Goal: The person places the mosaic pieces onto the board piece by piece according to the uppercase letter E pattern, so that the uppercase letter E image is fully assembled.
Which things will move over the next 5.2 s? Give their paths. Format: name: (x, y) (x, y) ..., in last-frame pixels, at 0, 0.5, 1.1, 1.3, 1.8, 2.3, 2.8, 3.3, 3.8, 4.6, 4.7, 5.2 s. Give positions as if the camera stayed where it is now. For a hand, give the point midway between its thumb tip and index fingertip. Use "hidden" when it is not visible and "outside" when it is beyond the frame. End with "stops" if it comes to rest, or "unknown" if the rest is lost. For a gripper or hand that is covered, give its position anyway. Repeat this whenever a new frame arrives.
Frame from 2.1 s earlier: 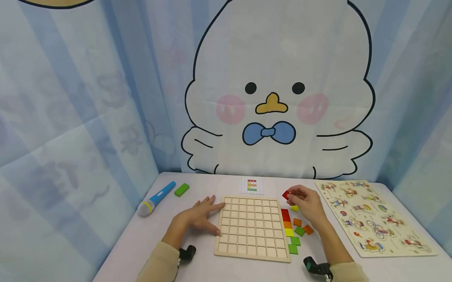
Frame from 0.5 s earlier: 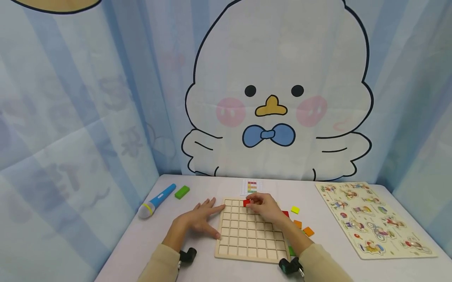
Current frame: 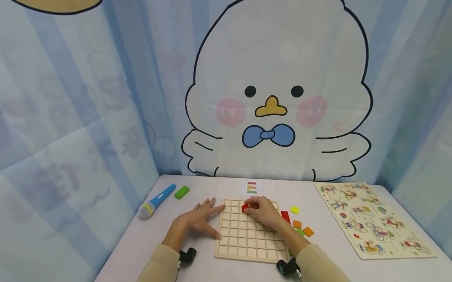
right hand: (245, 206) (243, 208) (243, 208) (244, 206) (252, 201) (265, 196) (281, 196) (284, 206) (284, 210) (283, 212) (283, 211) (282, 203)

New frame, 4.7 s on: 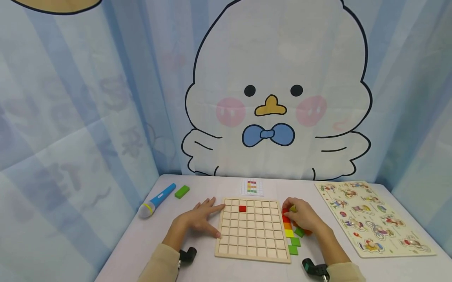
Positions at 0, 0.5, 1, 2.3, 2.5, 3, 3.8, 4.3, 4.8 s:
red square tile: (285, 211) (286, 205) (276, 200) (253, 205) (253, 207) stops
right hand: (283, 210) (282, 202) (276, 197) (252, 204) (253, 205) (252, 206) (252, 208) (256, 205) (265, 200)

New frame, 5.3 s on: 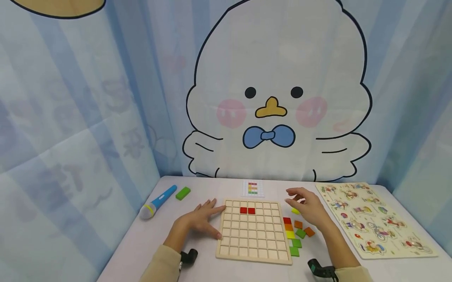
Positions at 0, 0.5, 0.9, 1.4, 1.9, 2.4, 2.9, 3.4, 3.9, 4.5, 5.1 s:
red square tile: (287, 221) (287, 221) (287, 221) (287, 221) (287, 221) (287, 220) (287, 211) (276, 205) (265, 206) (260, 210) (259, 211)
right hand: (287, 194) (293, 203) (294, 208) (293, 207) (287, 214) (286, 218) (287, 208) (276, 202) (266, 203) (261, 207) (260, 210)

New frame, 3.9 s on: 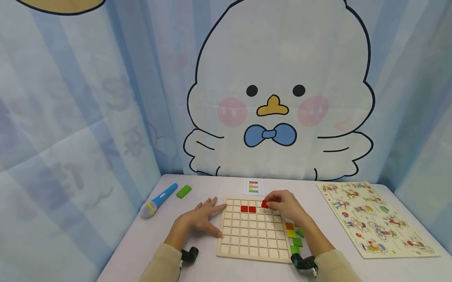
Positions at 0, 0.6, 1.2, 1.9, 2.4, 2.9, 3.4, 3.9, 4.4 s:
right hand: (267, 202) (262, 206) (261, 209) (263, 203) (274, 198) (287, 194) (295, 205) (295, 208) (290, 199)

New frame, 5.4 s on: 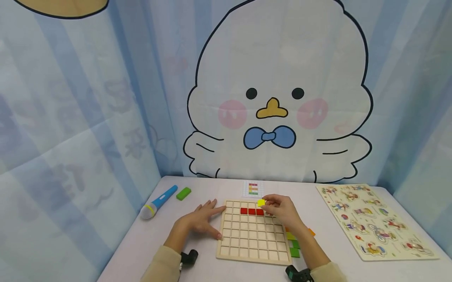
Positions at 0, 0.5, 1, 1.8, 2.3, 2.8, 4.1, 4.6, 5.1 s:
yellow square tile: (261, 203) (247, 209) (245, 214) (244, 217) stops
right hand: (263, 202) (249, 208) (247, 214) (245, 216) (246, 215) (245, 215) (289, 205) (295, 215) (295, 222)

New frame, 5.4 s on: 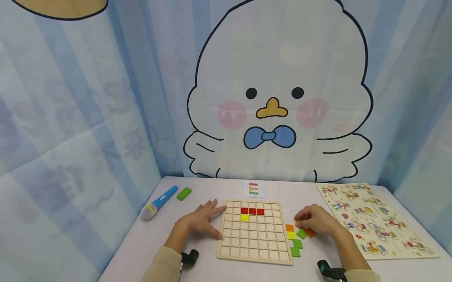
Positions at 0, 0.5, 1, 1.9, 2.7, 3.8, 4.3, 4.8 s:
orange square tile: (299, 223) (297, 217) (283, 205) (251, 215) (245, 224) stops
right hand: (295, 221) (295, 215) (284, 203) (253, 214) (247, 224) (259, 205) (279, 204) (293, 207)

